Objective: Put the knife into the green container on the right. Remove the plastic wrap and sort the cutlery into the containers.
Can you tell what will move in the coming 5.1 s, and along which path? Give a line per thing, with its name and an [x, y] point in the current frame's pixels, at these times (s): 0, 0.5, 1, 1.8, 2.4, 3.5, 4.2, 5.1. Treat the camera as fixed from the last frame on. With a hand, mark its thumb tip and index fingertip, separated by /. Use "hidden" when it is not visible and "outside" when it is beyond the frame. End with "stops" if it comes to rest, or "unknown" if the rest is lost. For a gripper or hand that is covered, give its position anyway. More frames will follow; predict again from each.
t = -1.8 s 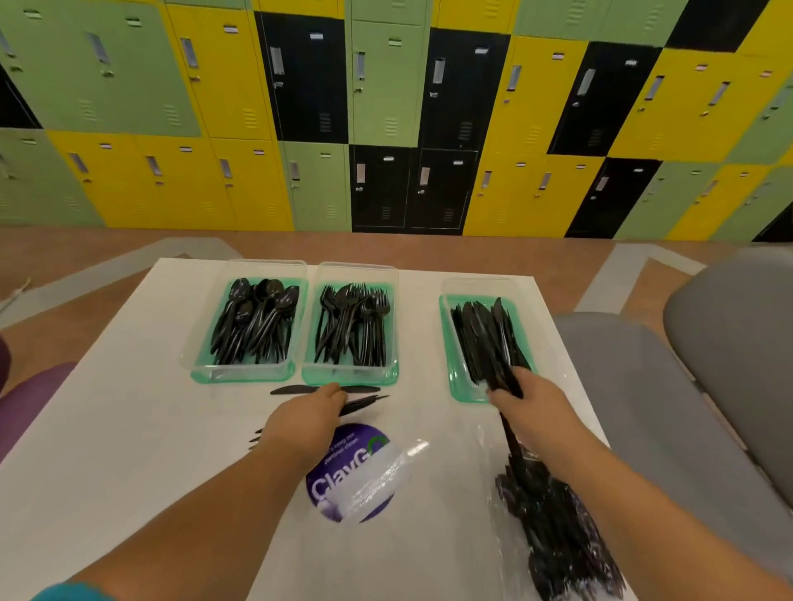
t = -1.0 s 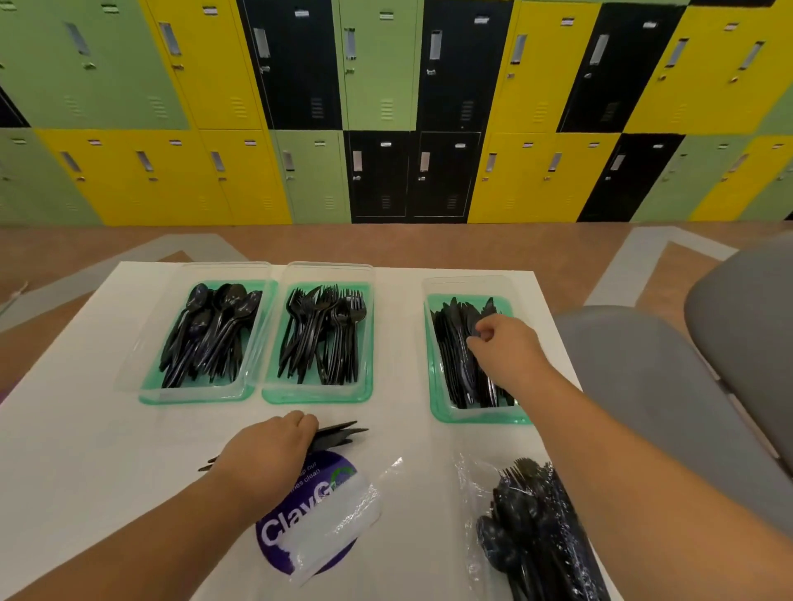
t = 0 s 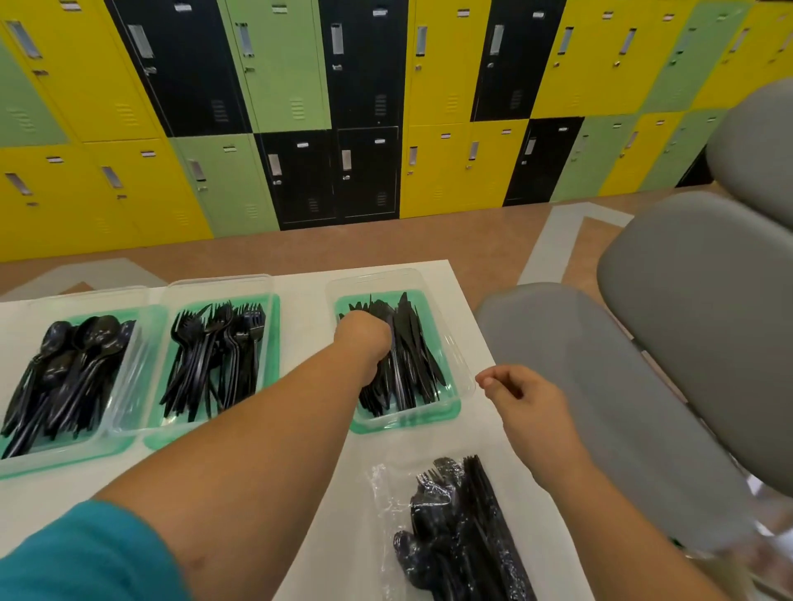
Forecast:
clear plastic wrap bag: [440, 527] [440, 527] [388, 582] outside outside outside outside outside
bundle of black plastic cutlery: [461, 533] [461, 533] [413, 595] outside outside outside outside outside
left hand: [385, 356]/[387, 360] [363, 409]/[382, 401] outside outside outside outside outside outside
right hand: [487, 379]/[477, 381] [504, 449]/[499, 451] [422, 593]/[436, 544] outside outside outside unknown

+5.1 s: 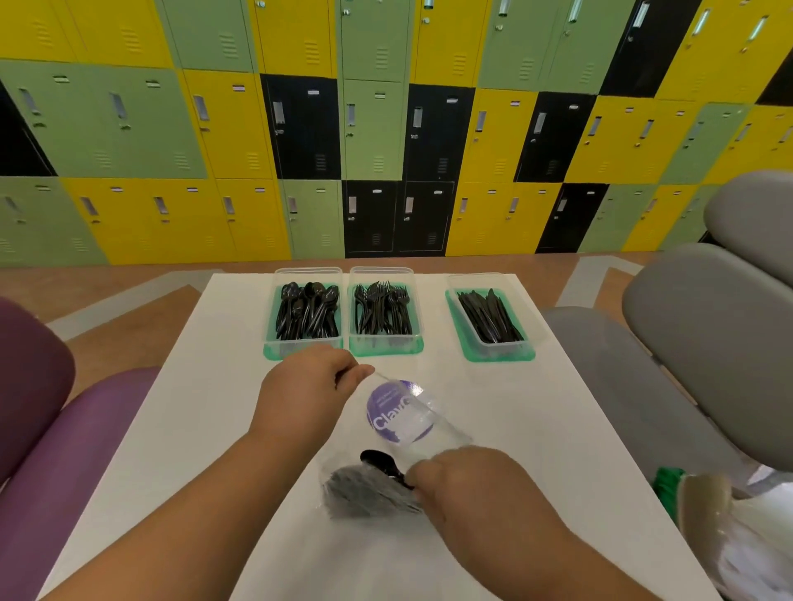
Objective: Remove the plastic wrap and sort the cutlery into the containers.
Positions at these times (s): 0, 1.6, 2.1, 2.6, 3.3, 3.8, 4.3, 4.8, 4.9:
clear plastic wrap bag: [387, 446] [434, 462] [449, 454] [449, 463] [351, 516] stops
bundle of black plastic cutlery: [374, 487] hidden hidden [426, 462] [454, 408] [367, 408] [346, 392] [316, 381] [316, 381]
left hand: [370, 358]/[353, 379] [370, 454]/[364, 471] [365, 432]/[361, 442] [343, 430]/[327, 458] [282, 459]/[261, 448] [388, 393]/[390, 428] [375, 384]/[385, 386] [352, 357]/[354, 362] [353, 357]/[355, 364]

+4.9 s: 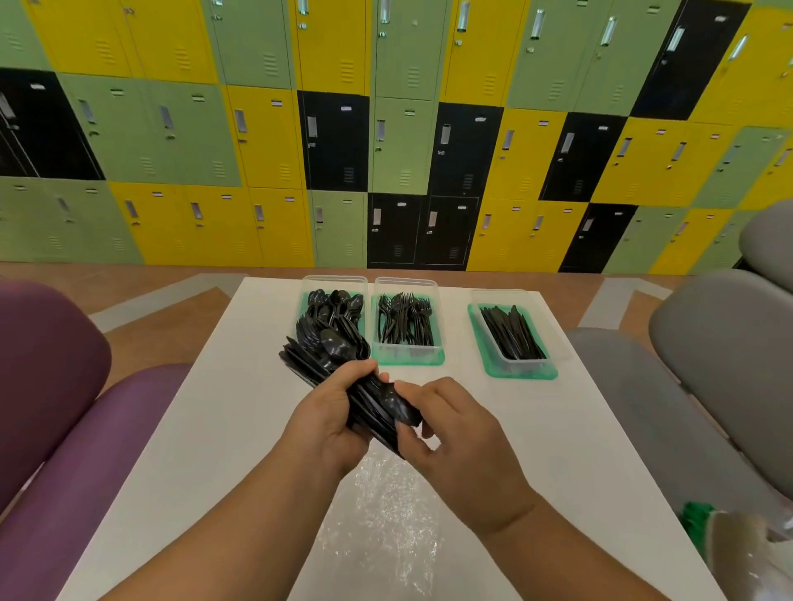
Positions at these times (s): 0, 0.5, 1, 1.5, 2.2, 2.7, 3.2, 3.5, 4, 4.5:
bundle of black plastic cutlery: [347, 384] [323, 386] [356, 397] [379, 397] [368, 393] [365, 391] [364, 391] [368, 389] [351, 388] [354, 384]
bunch of black plastic spoons: hidden [431, 368] [453, 393] [426, 386] [422, 376] [415, 379] [424, 372] [426, 370] [437, 356] [414, 377]
left hand: [382, 363]/[383, 371] [359, 367]/[360, 374] [391, 388]/[390, 385] [412, 392]/[418, 363] [402, 380]/[410, 366] [399, 362]/[412, 367] [399, 373]/[411, 372] [398, 384]/[410, 377] [378, 383]/[390, 376] [387, 376]/[406, 374]
right hand: [403, 415]/[397, 383] [477, 351]/[471, 350] [429, 347]/[428, 360] [372, 372]/[375, 365] [397, 369]/[387, 369] [391, 372]/[387, 363] [401, 361]/[393, 359] [401, 356]/[396, 354] [419, 342]/[410, 370] [375, 388]/[372, 376]

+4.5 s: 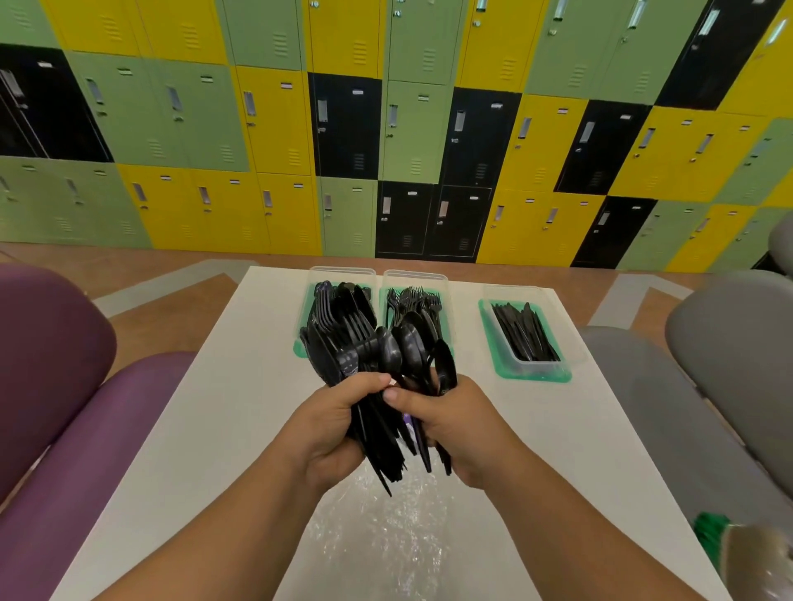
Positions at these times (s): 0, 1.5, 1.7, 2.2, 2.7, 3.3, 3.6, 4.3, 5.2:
bundle of black plastic cutlery: [359, 390] [377, 423] [363, 422] [354, 409] [377, 395] [338, 425] [324, 418] [323, 381] [331, 378]
bunch of black plastic spoons: [424, 384] [469, 344] [505, 334] [487, 340] [453, 349] [409, 374] [404, 357] [401, 317] [403, 314]
left hand: [395, 382]/[415, 381] [414, 445]/[417, 428] [398, 438]/[402, 427] [385, 402]/[392, 407] [415, 400]/[419, 396] [370, 422]/[380, 411] [352, 426]/[365, 412] [347, 393]/[358, 386] [347, 397]/[366, 387]
right hand: [382, 395]/[379, 381] [431, 344]/[438, 369] [468, 318]/[463, 333] [462, 325]/[461, 327] [426, 347]/[424, 345] [359, 380]/[377, 392] [355, 358]/[361, 374] [368, 307]/[366, 321] [366, 310]/[363, 320]

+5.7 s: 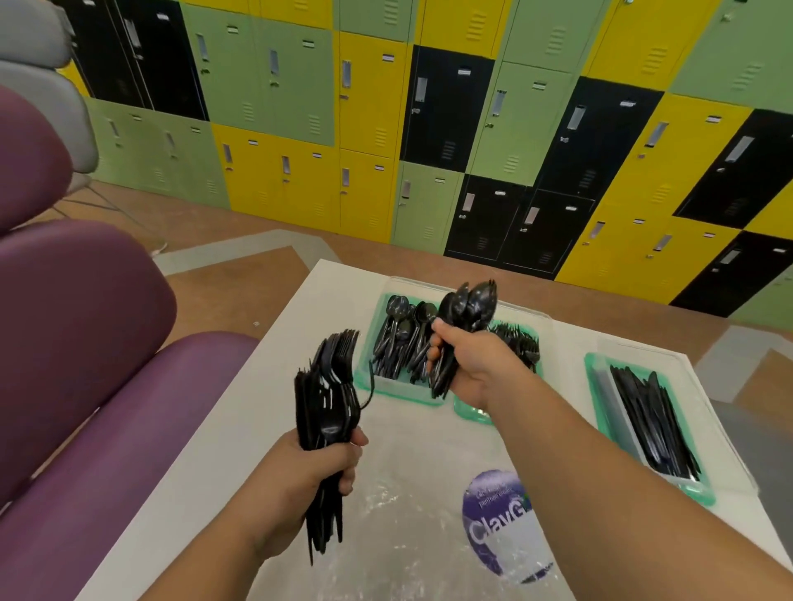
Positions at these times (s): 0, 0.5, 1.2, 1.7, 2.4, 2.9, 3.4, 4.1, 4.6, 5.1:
bundle of black plastic cutlery: [326, 436] [309, 412] [322, 425] [395, 448] [429, 538] [446, 521] [465, 535] [381, 460] [374, 446] [377, 453]
bunch of black plastic spoons: [458, 332] [414, 327] [416, 336] stops
bunch of black plastic forks: hidden hidden hidden hidden [519, 467] [569, 542] [580, 570] [529, 354] [497, 364] [500, 365]
left hand: [360, 459]/[365, 448] [341, 423]/[343, 414] [358, 433]/[356, 427] [434, 471]/[441, 454] [462, 492]/[484, 506] [497, 458]/[502, 444] [516, 475]/[563, 449] [417, 414]/[406, 417] [403, 407]/[397, 411] [408, 417]/[402, 421]
right hand: [434, 324]/[429, 334] [391, 328]/[396, 339] [412, 335]/[419, 325] [381, 430]/[369, 431] [496, 444]/[458, 472] [558, 498]/[517, 519] [547, 552]/[536, 583] [507, 338]/[512, 348] [496, 345]/[505, 343] [501, 340]/[505, 350]

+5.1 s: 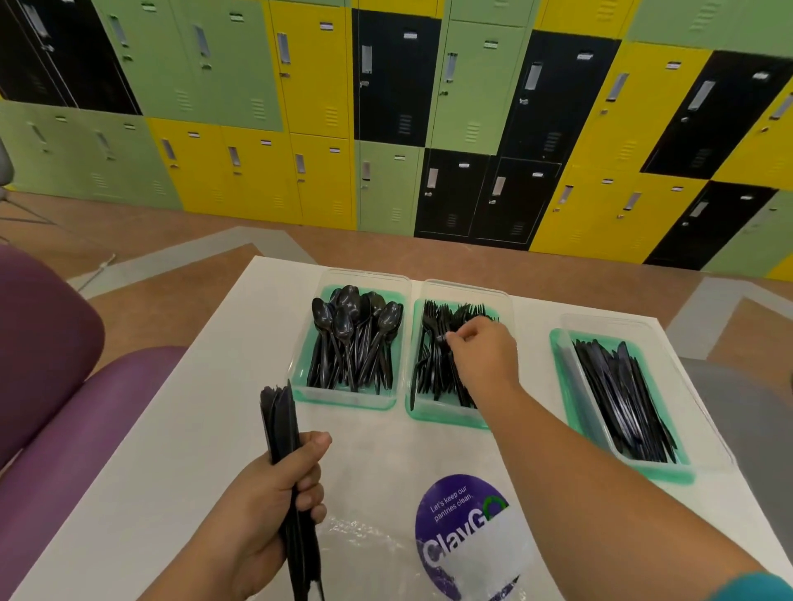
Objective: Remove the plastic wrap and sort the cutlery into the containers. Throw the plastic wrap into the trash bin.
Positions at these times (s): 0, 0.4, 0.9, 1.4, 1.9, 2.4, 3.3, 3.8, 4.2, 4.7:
clear plastic wrap bag: [372, 560] [372, 560] [372, 560] [372, 560] [372, 560] [372, 560] [372, 560] [375, 545] [403, 499] [446, 359]
bundle of black plastic cutlery: [291, 489] [298, 493] [361, 453] [500, 472] [652, 380] [622, 392] [651, 419] stops
left hand: [332, 438]/[327, 443] [339, 444]/[332, 451] [379, 395]/[402, 417] [538, 430]/[530, 437] [470, 456]/[474, 448] [438, 460]/[443, 454] [347, 541]/[351, 528] outside outside outside
right hand: [451, 328]/[456, 339] [420, 374]/[436, 383] [375, 428]/[379, 441] [477, 466]/[453, 453] [633, 361]/[628, 369] [614, 376]/[624, 391] [567, 520]/[567, 514] outside outside outside

